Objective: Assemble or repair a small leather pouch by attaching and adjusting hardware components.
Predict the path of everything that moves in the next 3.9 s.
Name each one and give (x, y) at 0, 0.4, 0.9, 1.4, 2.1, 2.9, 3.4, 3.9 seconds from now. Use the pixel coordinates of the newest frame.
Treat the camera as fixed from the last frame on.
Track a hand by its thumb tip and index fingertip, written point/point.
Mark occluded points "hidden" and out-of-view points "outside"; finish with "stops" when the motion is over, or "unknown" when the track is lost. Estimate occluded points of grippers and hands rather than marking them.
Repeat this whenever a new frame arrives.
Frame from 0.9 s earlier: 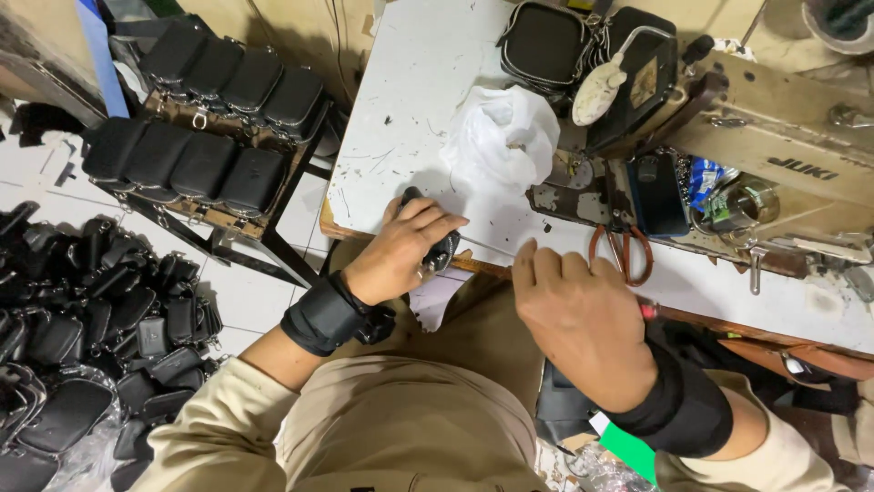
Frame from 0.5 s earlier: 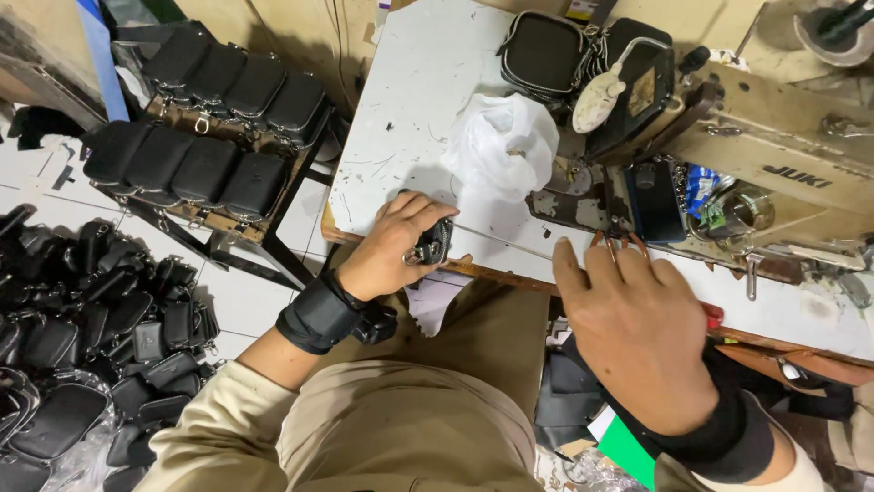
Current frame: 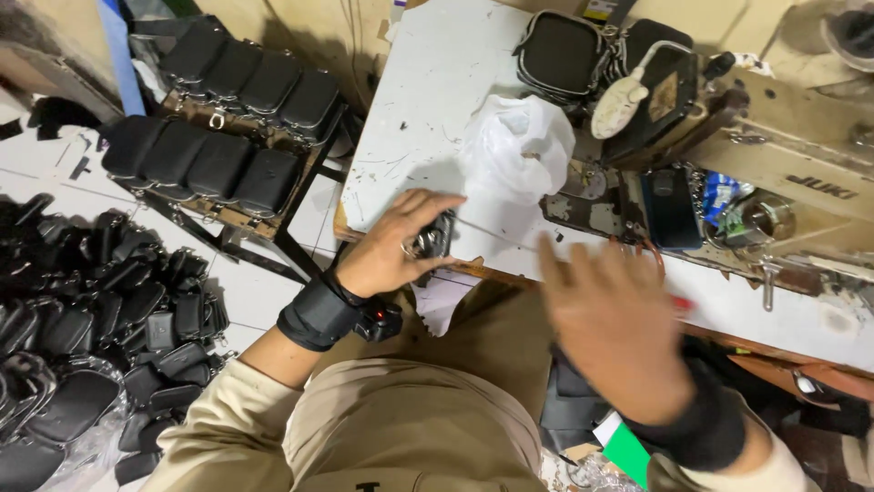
small black leather zip pouch: (433, 238) (424, 228) (436, 231) (439, 236) (412, 246) (413, 243) (371, 248) (332, 241)
long red-handled screwdriver: (567, 260) (519, 219) (502, 215) stops
left hand: (449, 265)/(466, 201) (444, 262)/(435, 198) (439, 238)/(418, 188) (382, 224)/(396, 220) (348, 264)/(353, 255) (368, 297)/(347, 238) (356, 283)/(323, 234) (313, 276)/(280, 228)
right hand: (569, 279)/(546, 249) (550, 253)/(532, 219) (477, 255)/(489, 206) (474, 237)/(462, 224) (436, 228)/(424, 214) (438, 222)/(420, 213) (423, 231)/(414, 211) (402, 241)/(395, 213)

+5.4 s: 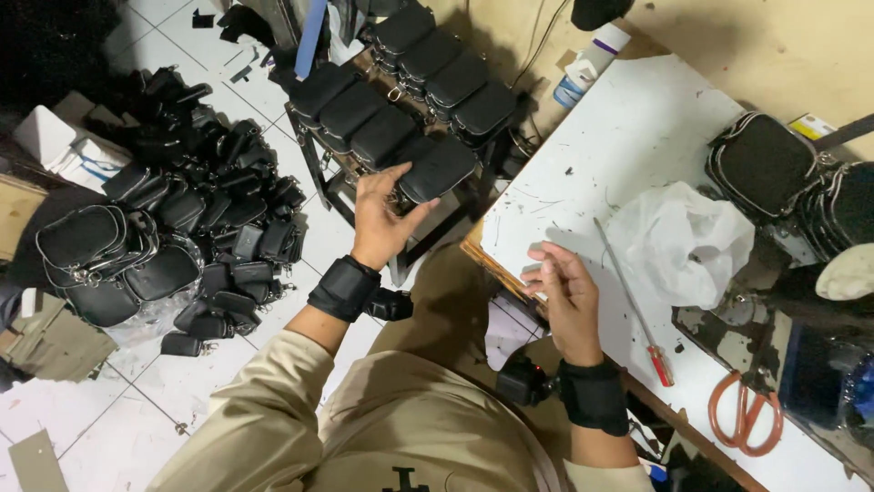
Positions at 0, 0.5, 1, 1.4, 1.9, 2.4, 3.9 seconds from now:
small black leather zip pouch: (437, 169) (417, 154) stops
left hand: (434, 204)/(409, 167) (418, 184)/(393, 151) (418, 193)/(381, 146) (406, 221)/(383, 189) (372, 268)/(374, 266) (362, 237)/(367, 244) outside
right hand: (548, 263)/(545, 243) (548, 260)/(543, 242) (548, 258)/(540, 246) (549, 257)/(542, 247) (543, 257)/(540, 249) (541, 247)/(537, 244) (274, 153)/(277, 154)

